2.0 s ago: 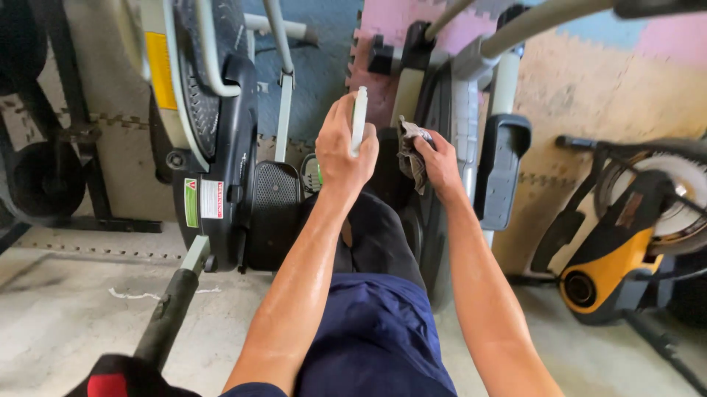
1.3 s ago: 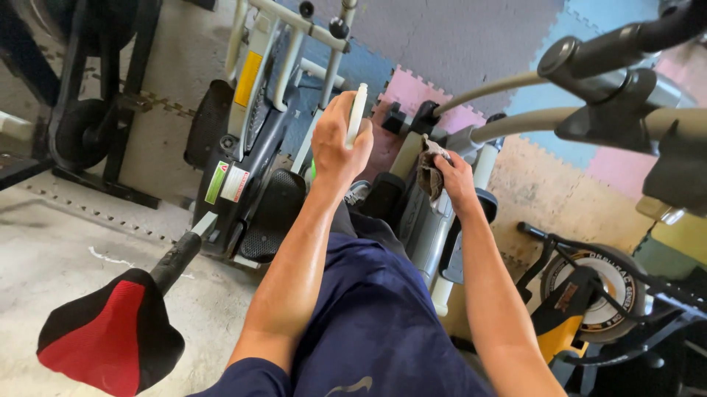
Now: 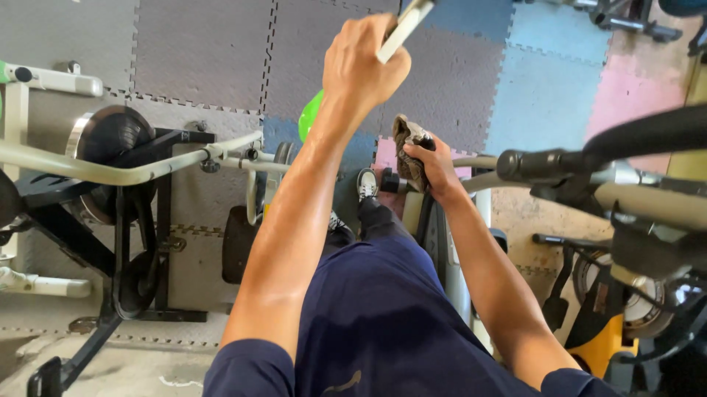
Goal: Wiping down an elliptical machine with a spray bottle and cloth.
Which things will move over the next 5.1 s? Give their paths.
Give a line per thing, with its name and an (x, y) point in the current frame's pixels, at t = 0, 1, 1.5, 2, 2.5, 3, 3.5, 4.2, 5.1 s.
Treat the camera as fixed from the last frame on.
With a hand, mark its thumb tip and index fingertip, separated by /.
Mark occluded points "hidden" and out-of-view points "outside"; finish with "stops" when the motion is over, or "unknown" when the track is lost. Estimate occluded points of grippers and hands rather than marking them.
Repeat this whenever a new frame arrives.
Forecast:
green spray bottle with white trigger head: (353, 75) (307, 153) (298, 187) (315, 169) (358, 99) (397, 72) (393, 67) (344, 125) (309, 226)
grey-brown cleaning cloth: (410, 149) (344, 81) (345, 106) (385, 80) (434, 49) outside outside outside (343, 142)
left hand: (392, 48)/(393, 38) (309, 141)/(308, 112) (304, 179)/(301, 151) (321, 166)/(322, 134) (365, 97)/(371, 60) (417, 52)/outside (413, 53)/outside (354, 114)/(344, 63) (316, 215)/(317, 201)
right hand: (407, 146)/(406, 136) (339, 96)/(352, 87) (325, 117)/(330, 109) unknown

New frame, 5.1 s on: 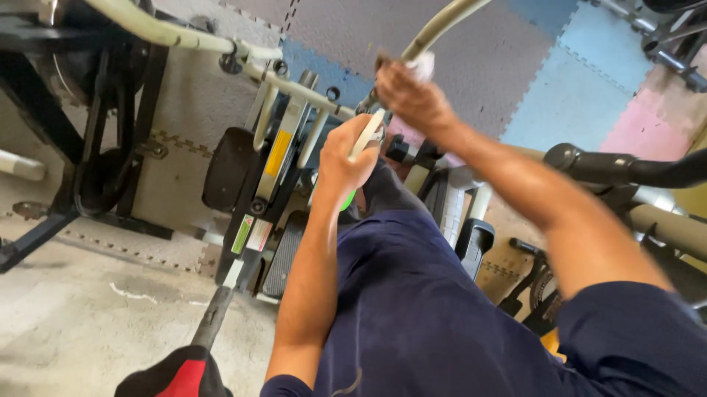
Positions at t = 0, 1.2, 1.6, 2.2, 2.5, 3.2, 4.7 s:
green spray bottle with white trigger head: (359, 149) (362, 151) (359, 161) (353, 163) (355, 166) (331, 168) (322, 132)
grey-brown cleaning cloth: (409, 68) (404, 76) (427, 49) (422, 37) (412, 57) (332, 99) (333, 92)
left hand: (372, 139)/(377, 122) (372, 141)/(367, 121) (366, 148)/(361, 129) (358, 150)/(353, 132) (359, 154)/(353, 135) (333, 157)/(330, 141) (326, 123)/(322, 108)
right hand: (398, 77)/(392, 72) (390, 83)/(409, 62) (401, 60)/(407, 51) (412, 59)/(419, 38) (377, 81)/(401, 69) (333, 120)/(317, 99) (338, 93)/(339, 89)

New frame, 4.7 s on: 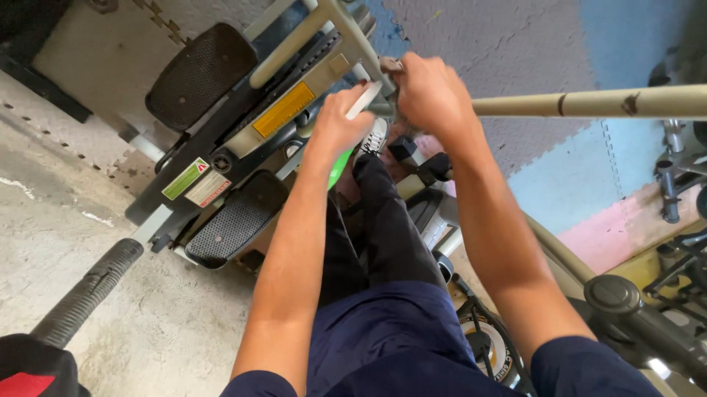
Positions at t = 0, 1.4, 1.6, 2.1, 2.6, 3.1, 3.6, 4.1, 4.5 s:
green spray bottle with white trigger head: (353, 119) (381, 152) (384, 156) (354, 169) (334, 173) (325, 179) (326, 165) stops
grey-brown cleaning cloth: (394, 73) (436, 93) (425, 92) (403, 155) (396, 110) (386, 104) (393, 105) (382, 117) (378, 113)
left hand: (365, 111)/(369, 86) (388, 147)/(401, 108) (393, 149)/(401, 109) (363, 162)/(364, 140) (342, 168)/(343, 150) (335, 174)/(337, 155) (333, 159)/(334, 142) stops
right hand: (402, 78)/(405, 72) (449, 112)/(436, 98) (441, 98)/(422, 98) (411, 168)/(405, 153) (373, 114)/(379, 103) (379, 117)/(375, 107) (366, 107)/(372, 101) (362, 122)/(360, 112) (365, 113)/(367, 109)

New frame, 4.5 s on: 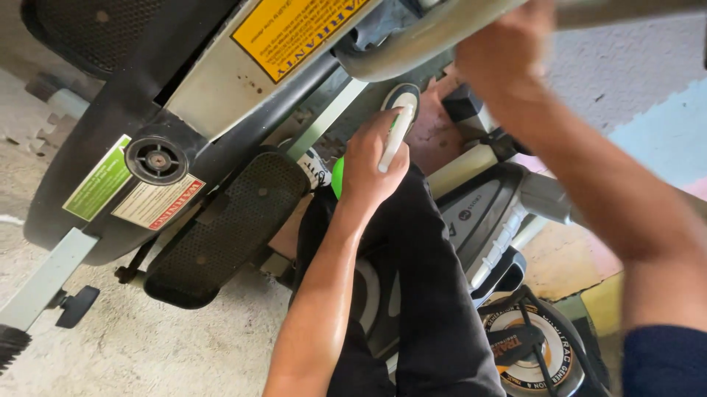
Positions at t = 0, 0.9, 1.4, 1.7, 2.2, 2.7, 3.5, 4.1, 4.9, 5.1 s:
green spray bottle with white trigger head: (384, 151) (349, 135) (326, 173) (307, 175) (295, 184) (285, 191) (269, 227) (227, 260) (215, 264) (223, 262)
grey-brown cleaning cloth: (497, 33) (421, 103) (357, 96) (344, 118) (324, 132) (352, 102) (334, 136) (320, 178) (271, 201) (267, 158)
left hand: (400, 138)/(403, 108) (368, 125)/(355, 107) (335, 155)/(333, 138) (314, 159)/(311, 136) (303, 168)/(300, 144) (291, 173)/(285, 149) (273, 213)/(270, 189) (235, 249)/(237, 223) (224, 253)/(228, 233) (231, 249)/(236, 230)
right hand: (468, 33)/(473, 24) (433, 89)/(431, 87) (354, 93)/(343, 72) (367, 125)/(349, 105) (326, 152)/(308, 127) (325, 127)/(313, 112) (351, 157)/(333, 133) (331, 170)/(323, 153) (277, 225)/(292, 187) (275, 180)/(276, 152)

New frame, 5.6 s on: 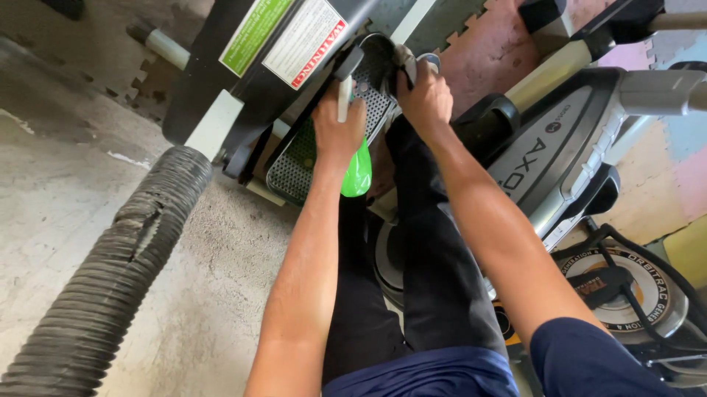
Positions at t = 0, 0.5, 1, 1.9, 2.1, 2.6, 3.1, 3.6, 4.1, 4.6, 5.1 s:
green spray bottle with white trigger head: (349, 132) (361, 124) (448, 30) outside outside outside outside outside outside (450, 16) (400, 73)
grey-brown cleaning cloth: (395, 64) (385, 43) (454, 40) outside outside outside outside outside outside outside outside
left hand: (358, 99)/(356, 85) (372, 102)/(371, 94) (469, 19)/(461, 16) outside outside outside outside outside outside (451, 20)/outside (401, 65)/(414, 22)
right hand: (399, 71)/(415, 60) (385, 57)/(389, 31) (462, 32)/(453, 26) outside outside outside outside outside outside outside outside

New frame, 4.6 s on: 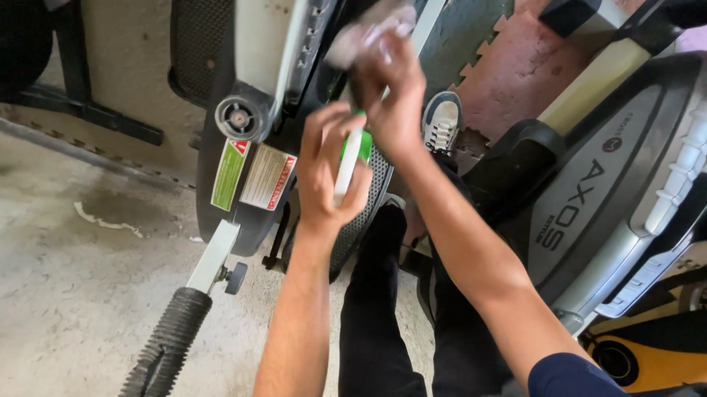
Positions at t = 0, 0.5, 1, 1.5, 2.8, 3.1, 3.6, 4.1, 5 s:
green spray bottle with white trigger head: (350, 160) (322, 212) (314, 218) (336, 154) (341, 129) (341, 138) (329, 176) (305, 237) (275, 270)
grey-brown cleaning cloth: (370, 33) (350, 58) (348, 47) (379, 43) (356, 84) (386, 45) (375, 53) (361, 73) (307, 130)
left hand: (357, 158)/(357, 118) (324, 203)/(322, 169) (318, 211)/(317, 180) (341, 149)/(338, 118) (347, 128)/(348, 93) (347, 136)/(347, 103) (335, 168)/(334, 138) (308, 229)/(302, 202) (274, 260)/(267, 236)
right hand: (364, 67)/(366, 55) (348, 100)/(335, 89) (373, 62)/(357, 40) (359, 72)/(368, 46) (344, 74)/(341, 74) (384, 31)/(380, 39) (380, 31)/(378, 42) (367, 62)/(348, 70) (333, 157)/(308, 161)

